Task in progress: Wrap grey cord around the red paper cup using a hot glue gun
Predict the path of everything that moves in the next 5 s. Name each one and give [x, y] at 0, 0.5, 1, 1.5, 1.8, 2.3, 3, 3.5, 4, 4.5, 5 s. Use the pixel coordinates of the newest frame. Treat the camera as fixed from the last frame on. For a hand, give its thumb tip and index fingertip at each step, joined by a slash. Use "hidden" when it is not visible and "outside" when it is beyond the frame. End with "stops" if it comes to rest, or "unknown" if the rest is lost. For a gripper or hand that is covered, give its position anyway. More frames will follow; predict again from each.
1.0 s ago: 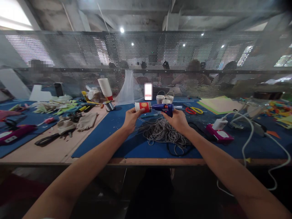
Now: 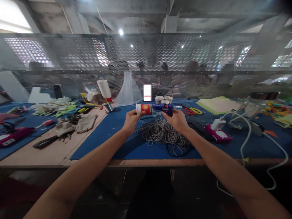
red and white paper cup: [144, 109] [144, 109] [143, 110] [143, 110] [144, 111] [147, 112] [150, 114] stops
blue hot glue gun: [165, 108] [166, 106] [172, 106] [174, 114] [170, 115] stops
left hand: [146, 112]/[146, 110] [146, 111]/[146, 110] [144, 110]/[144, 110] [144, 110]/[144, 110] [146, 111]/[146, 110] [149, 113]/[149, 112] [152, 116]/[152, 116] stops
right hand: [163, 113]/[165, 111] [163, 111]/[165, 111] [171, 107]/[174, 113] [175, 115]/[181, 120] [171, 111]/[173, 112] [159, 115]/[158, 116] [160, 113]/[160, 113] stops

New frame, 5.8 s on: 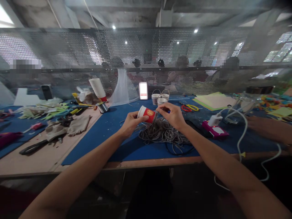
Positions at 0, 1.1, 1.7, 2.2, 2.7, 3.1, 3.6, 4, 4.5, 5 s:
red and white paper cup: [147, 114] [147, 114] [147, 114] [147, 115] [147, 112] [148, 113] [144, 110] [141, 108] stops
blue hot glue gun: [165, 113] [165, 113] [165, 113] [165, 113] [165, 113] [165, 113] [165, 113] [165, 113] [172, 113] [166, 94]
left hand: [149, 117]/[149, 116] [148, 117]/[149, 116] [148, 117]/[149, 116] [148, 117]/[149, 115] [147, 115]/[148, 114] [147, 116]/[148, 113] [144, 112]/[145, 110] [142, 110]/[143, 109] stops
right hand: [158, 109]/[158, 110] [158, 109]/[158, 110] [158, 109]/[158, 111] [157, 110]/[158, 112] [158, 112]/[156, 110] [160, 112]/[155, 109] [156, 114]/[155, 111] [174, 104]/[175, 105] [176, 117]/[182, 120] [169, 103]/[170, 104]

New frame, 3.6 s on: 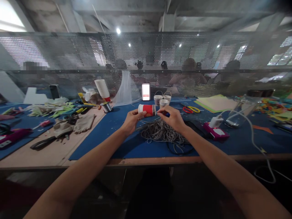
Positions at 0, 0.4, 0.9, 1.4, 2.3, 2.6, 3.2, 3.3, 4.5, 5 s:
blue hot glue gun: [167, 114] [167, 114] [174, 114] [170, 96] [165, 107] stops
right hand: [159, 114]/[157, 112] [175, 106]/[176, 106] [177, 118]/[183, 121] [171, 104]/[172, 105] [162, 111]/[164, 111] [161, 112]/[164, 113] stops

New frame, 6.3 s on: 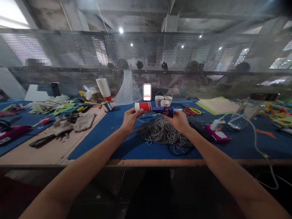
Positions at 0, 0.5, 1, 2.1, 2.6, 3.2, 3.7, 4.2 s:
red and white paper cup: [143, 108] [143, 108] [144, 108] [145, 109] [144, 109] [145, 109] [144, 108] [148, 111]
blue hot glue gun: [165, 111] [166, 110] [166, 110] [170, 103] [174, 111] [170, 115] hidden hidden
left hand: [144, 109]/[144, 108] [144, 109]/[145, 108] [145, 110]/[146, 109] [145, 111]/[146, 110] [145, 110]/[145, 110] [147, 111]/[147, 110] [145, 110]/[146, 109] [149, 112]/[150, 111]
right hand: [163, 114]/[166, 115] [163, 114]/[166, 115] [164, 113]/[166, 112] [169, 107]/[169, 110] [173, 112]/[179, 118] [173, 112]/[175, 113] [156, 114]/[156, 113] [157, 113]/[156, 113]

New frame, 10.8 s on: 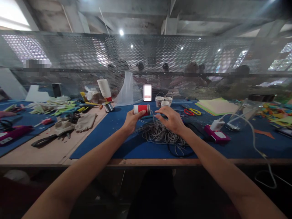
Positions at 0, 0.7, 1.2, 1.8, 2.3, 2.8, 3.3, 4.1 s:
blue hot glue gun: hidden [174, 116] [176, 98] [168, 108] [166, 111] stops
right hand: [158, 115]/[156, 113] [176, 119]/[181, 122] [178, 104]/[178, 107] [163, 113]/[164, 110] [161, 115]/[162, 112] [161, 115]/[162, 112] [161, 115]/[162, 112] [161, 116]/[162, 114]

